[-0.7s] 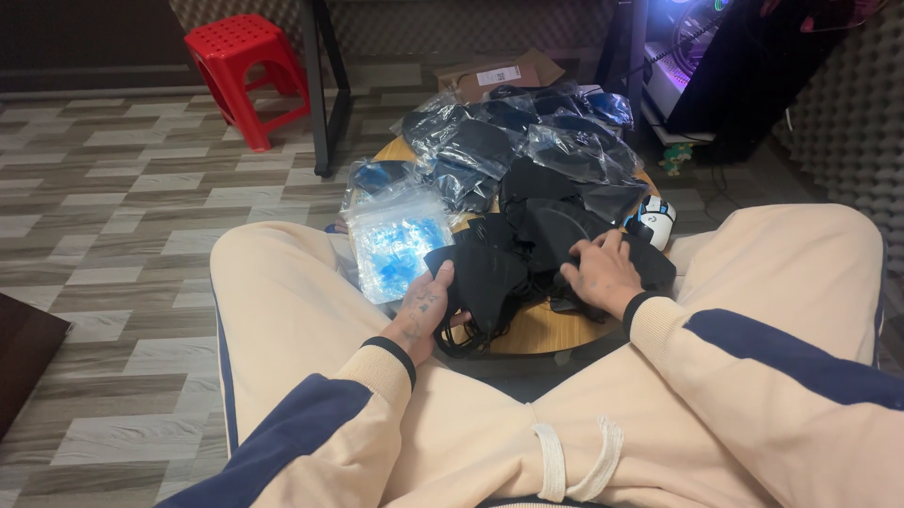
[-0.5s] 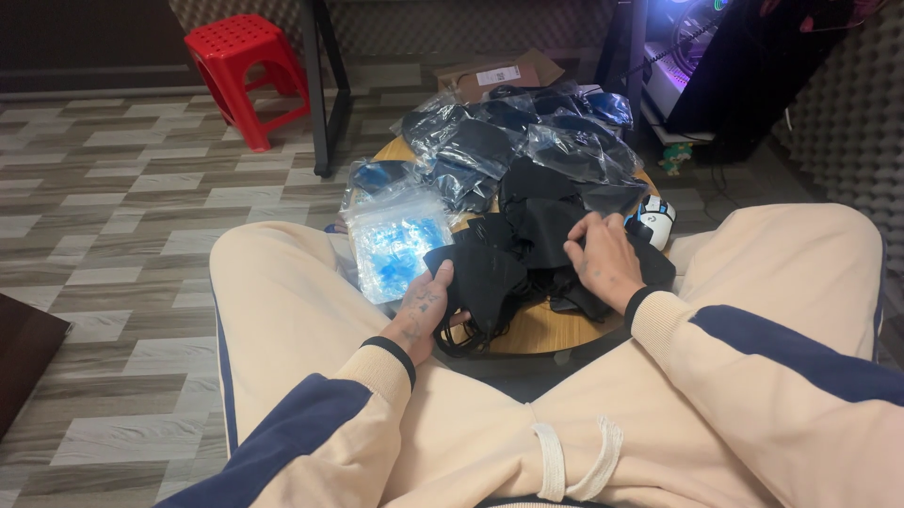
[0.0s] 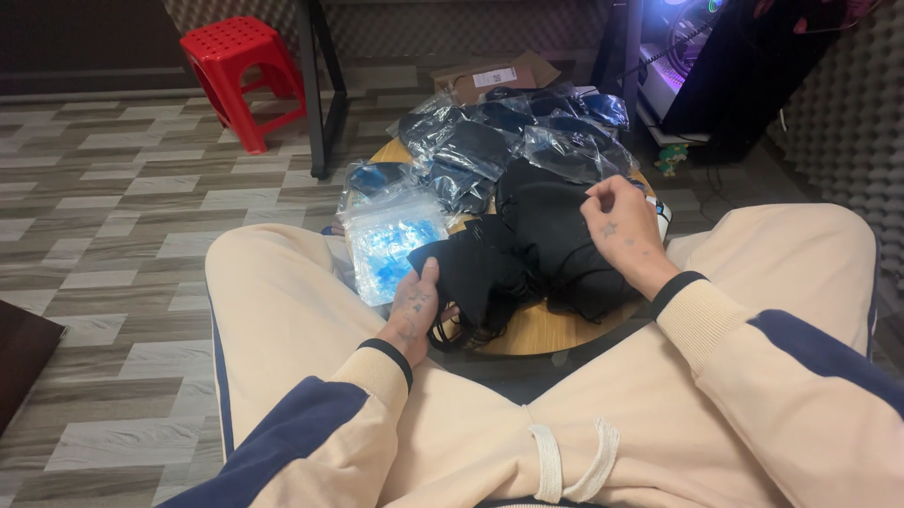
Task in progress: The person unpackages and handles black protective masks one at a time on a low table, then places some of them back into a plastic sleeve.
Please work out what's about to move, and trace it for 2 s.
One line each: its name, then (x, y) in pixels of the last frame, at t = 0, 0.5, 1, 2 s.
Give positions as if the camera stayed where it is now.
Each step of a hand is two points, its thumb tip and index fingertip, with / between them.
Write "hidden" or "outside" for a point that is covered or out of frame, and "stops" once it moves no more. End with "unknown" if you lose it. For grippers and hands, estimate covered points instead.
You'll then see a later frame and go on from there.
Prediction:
single black mask: (554, 222) (485, 269) (493, 270) (484, 271)
left hand: (433, 256)/(425, 266) (463, 244)/(455, 254) (453, 224)/(467, 255) (436, 224)/(474, 226)
right hand: (589, 203)/(586, 199) (517, 248)/(514, 243) (526, 251)/(528, 249) (505, 250)/(502, 270)

